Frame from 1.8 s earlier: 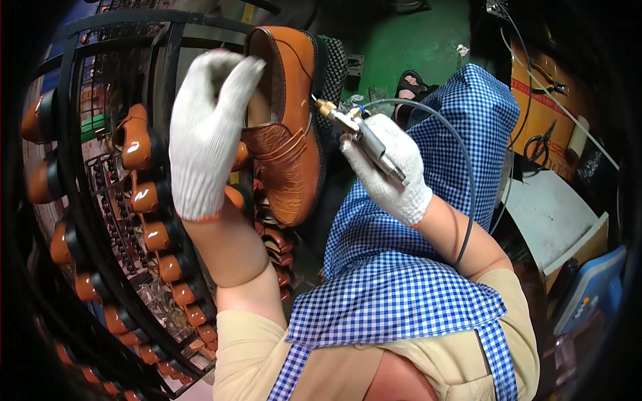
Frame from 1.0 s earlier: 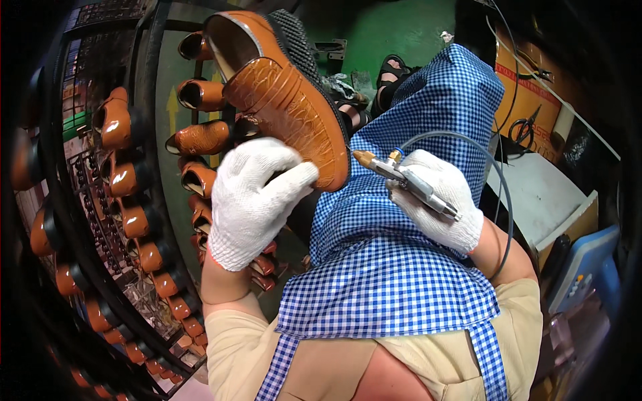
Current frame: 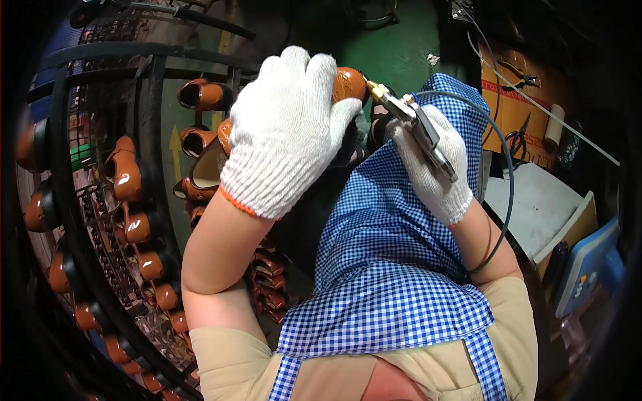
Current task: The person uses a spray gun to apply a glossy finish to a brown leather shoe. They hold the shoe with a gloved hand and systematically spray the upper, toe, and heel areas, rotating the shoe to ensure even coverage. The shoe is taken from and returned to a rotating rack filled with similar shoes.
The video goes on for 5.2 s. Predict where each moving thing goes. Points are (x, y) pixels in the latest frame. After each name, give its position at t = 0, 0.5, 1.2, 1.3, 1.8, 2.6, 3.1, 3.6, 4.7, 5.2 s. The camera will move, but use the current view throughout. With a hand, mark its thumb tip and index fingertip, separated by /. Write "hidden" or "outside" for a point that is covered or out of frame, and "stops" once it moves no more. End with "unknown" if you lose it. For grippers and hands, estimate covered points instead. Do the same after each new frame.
metal spray gun: (411, 125) (371, 111) (336, 166) (334, 176) (363, 164) (337, 135) (338, 142) (338, 141) (369, 207) (399, 212)
brown leather loafer: (276, 125) (281, 125) (262, 128) (259, 130) (256, 130) (128, 106) (126, 101) stops
brown leather loafer: (203, 95) (203, 95) (203, 95) (203, 95) (203, 95) (203, 95) (200, 96) (207, 117) (268, 147) (271, 145)
black mesh turntable plate: (293, 105) (327, 112) (300, 125) stops
left hand: (344, 102)/(323, 71) (312, 55)/(270, 51) (258, 45)/(214, 52) (253, 46)/(210, 53) (227, 72)/(203, 68) (149, 108)/(136, 105) (221, 90)/(199, 85) (227, 146)/(221, 144) (283, 248)/(278, 239) (300, 227)/(306, 211)
right hand: (394, 131)/(394, 122) (350, 125)/(353, 115) (319, 179)/(322, 165) (319, 188)/(321, 175) (349, 179)/(347, 163) (321, 154)/(335, 146) (325, 164)/(333, 152) (323, 156)/(332, 149) (354, 225)/(358, 213) (378, 230)/(384, 220)

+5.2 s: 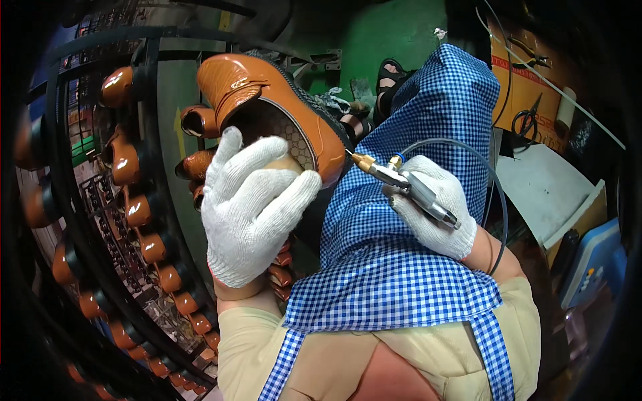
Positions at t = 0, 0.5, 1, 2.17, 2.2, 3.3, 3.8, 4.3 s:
metal spray gun: (406, 185) (412, 113) (332, 113) (428, 179) (429, 176) (360, 114) (359, 185) (369, 126)
brown leather loafer: (269, 115) (318, 57) (249, 120) (263, 126) (263, 121) (268, 118) (269, 118) (254, 123)
black mesh turntable plate: (306, 95) (304, 90) (302, 85) (295, 93) (290, 89) (309, 110) (302, 100) (302, 100)
left hand: (301, 201)/(305, 182) (321, 69)/(310, 35) (233, 40)/(210, 32) (324, 173)/(342, 120) (327, 166)/(341, 112) (268, 27)/(226, 37) (258, 27)/(214, 43) (288, 207)/(271, 182)
right hand: (384, 205)/(391, 193) (385, 124)/(390, 116) (313, 129)/(309, 109) (408, 193)/(416, 182) (408, 189)/(416, 178) (338, 127)/(341, 113) (345, 196)/(348, 185) (357, 135)/(356, 120)

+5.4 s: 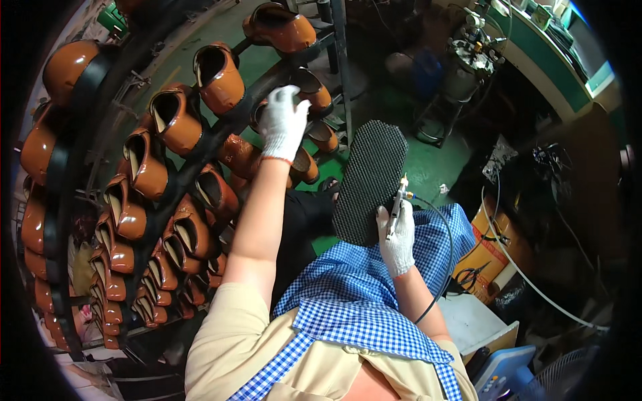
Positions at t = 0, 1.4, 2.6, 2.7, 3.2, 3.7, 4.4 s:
metal spray gun: (397, 206) (382, 246) (413, 270) (421, 263) (426, 217) (393, 238) (401, 283)
brown leather loafer: (265, 115) (353, 171) (387, 189) (388, 184) (372, 183) (342, 173) (372, 189)
black mesh turntable plate: (369, 180) (369, 180) (380, 173) (397, 180) (396, 185) (398, 171) (393, 152)
left hand: (307, 106)/(292, 92) (311, 241)/(317, 228) (395, 226)/(423, 222) (408, 216)/(432, 209) (424, 144)/(427, 131) (294, 204)/(300, 183) (348, 247)/(380, 241)
right hand: (380, 208)/(389, 201) (370, 251)/(371, 244) (399, 270)/(403, 268) (406, 260)/(410, 260) (411, 217)/(414, 212) (379, 240)/(384, 235) (389, 288)/(395, 282)

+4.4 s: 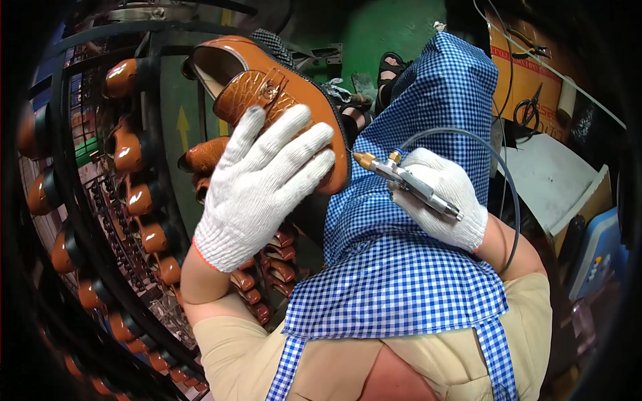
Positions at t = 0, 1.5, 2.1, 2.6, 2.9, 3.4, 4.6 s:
metal spray gun: (406, 182) (326, 130) (339, 187) (344, 95) (338, 97) (349, 92) (353, 102)
brown leather loafer: (271, 108) (247, 103) (245, 109) (232, 116) (208, 152) (199, 100) (199, 100)
brown leather loafer: (204, 155) (204, 155) (204, 155) (204, 155) (204, 155) (204, 155) (229, 126)
black mesh turntable plate: (276, 48) (296, 84) stops
left hand: (295, 184)/(321, 157) (248, 22)/(213, 37) (234, 30)/(205, 43) (287, 203)/(271, 182) (256, 181)/(246, 177) (220, 122)/(205, 122) (264, 181)/(278, 142)
right hand: (390, 197)/(396, 186) (310, 144)/(316, 131) (337, 189)/(334, 176) (326, 119)/(337, 105) (322, 117)/(338, 107) (333, 110)/(346, 104) (338, 121)/(345, 103)

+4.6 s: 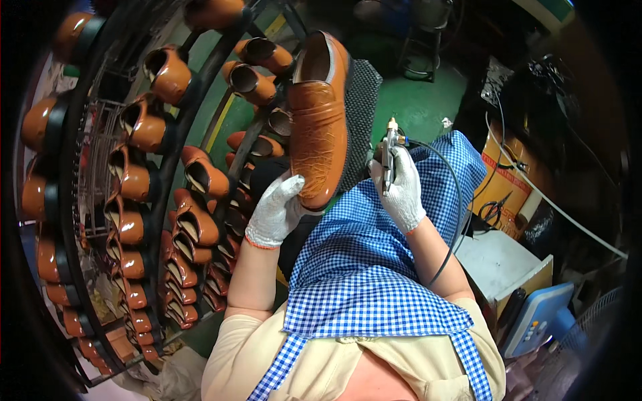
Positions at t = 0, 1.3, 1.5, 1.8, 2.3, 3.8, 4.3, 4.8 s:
metal spray gun: (388, 155) (407, 187) (399, 193) (390, 199) (386, 204) (419, 142) (379, 160) (403, 210)
brown leather loafer: (318, 120) (331, 118) (327, 117) (324, 118) (326, 119) (361, 108) (321, 123) (322, 131)
black mesh turntable plate: (359, 115) (359, 115) (359, 115) (359, 115) (355, 120) (381, 125) (366, 96) (354, 112)
left hand: (299, 182)/(311, 157) (307, 207)/(328, 186) (304, 207)/(321, 187) (298, 207)/(314, 186) (291, 199)/(315, 184) (397, 71)/(370, 60) (283, 122)/(283, 103) (320, 208)/(344, 190)
right hand: (370, 164)/(380, 154) (390, 190)/(389, 184) (383, 198)/(387, 193) (374, 207)/(378, 199) (370, 211)/(374, 206) (403, 140)/(407, 132) (364, 162)/(366, 155) (390, 216)/(392, 212)

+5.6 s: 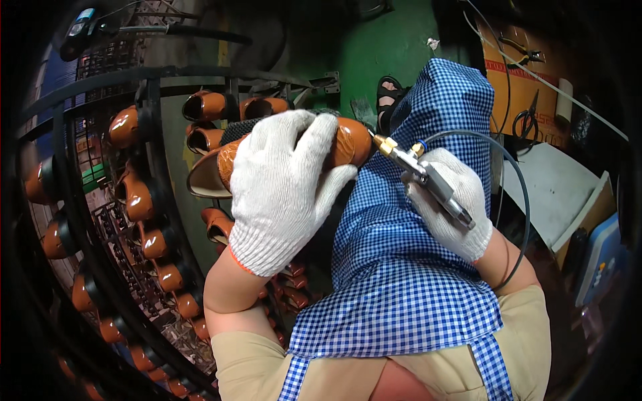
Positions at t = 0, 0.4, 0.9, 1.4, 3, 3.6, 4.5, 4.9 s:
metal spray gun: (426, 178) (397, 125) (353, 141) (353, 202) (373, 196) (364, 206) (360, 211) (377, 135)
brown leather loafer: (276, 155) (302, 103) (269, 149) (268, 144) (254, 189) (251, 187) (249, 185) (259, 180)
black mesh turntable plate: (241, 130) (271, 111) (301, 93) (296, 121) stops
left hand: (339, 171)/(329, 119) (329, 94)/(288, 75) (267, 60)/(225, 70) (252, 59)/(210, 73) (307, 239)/(286, 230) (303, 247)/(288, 235) (302, 250)/(289, 240) (299, 257)/(286, 237)
right hand: (403, 189)/(411, 183) (376, 137)/(379, 128) (335, 155)/(336, 140) (339, 209)/(344, 202) (353, 209)/(357, 203) (343, 226)/(348, 214) (341, 228)/(345, 220) (358, 153)/(353, 144)

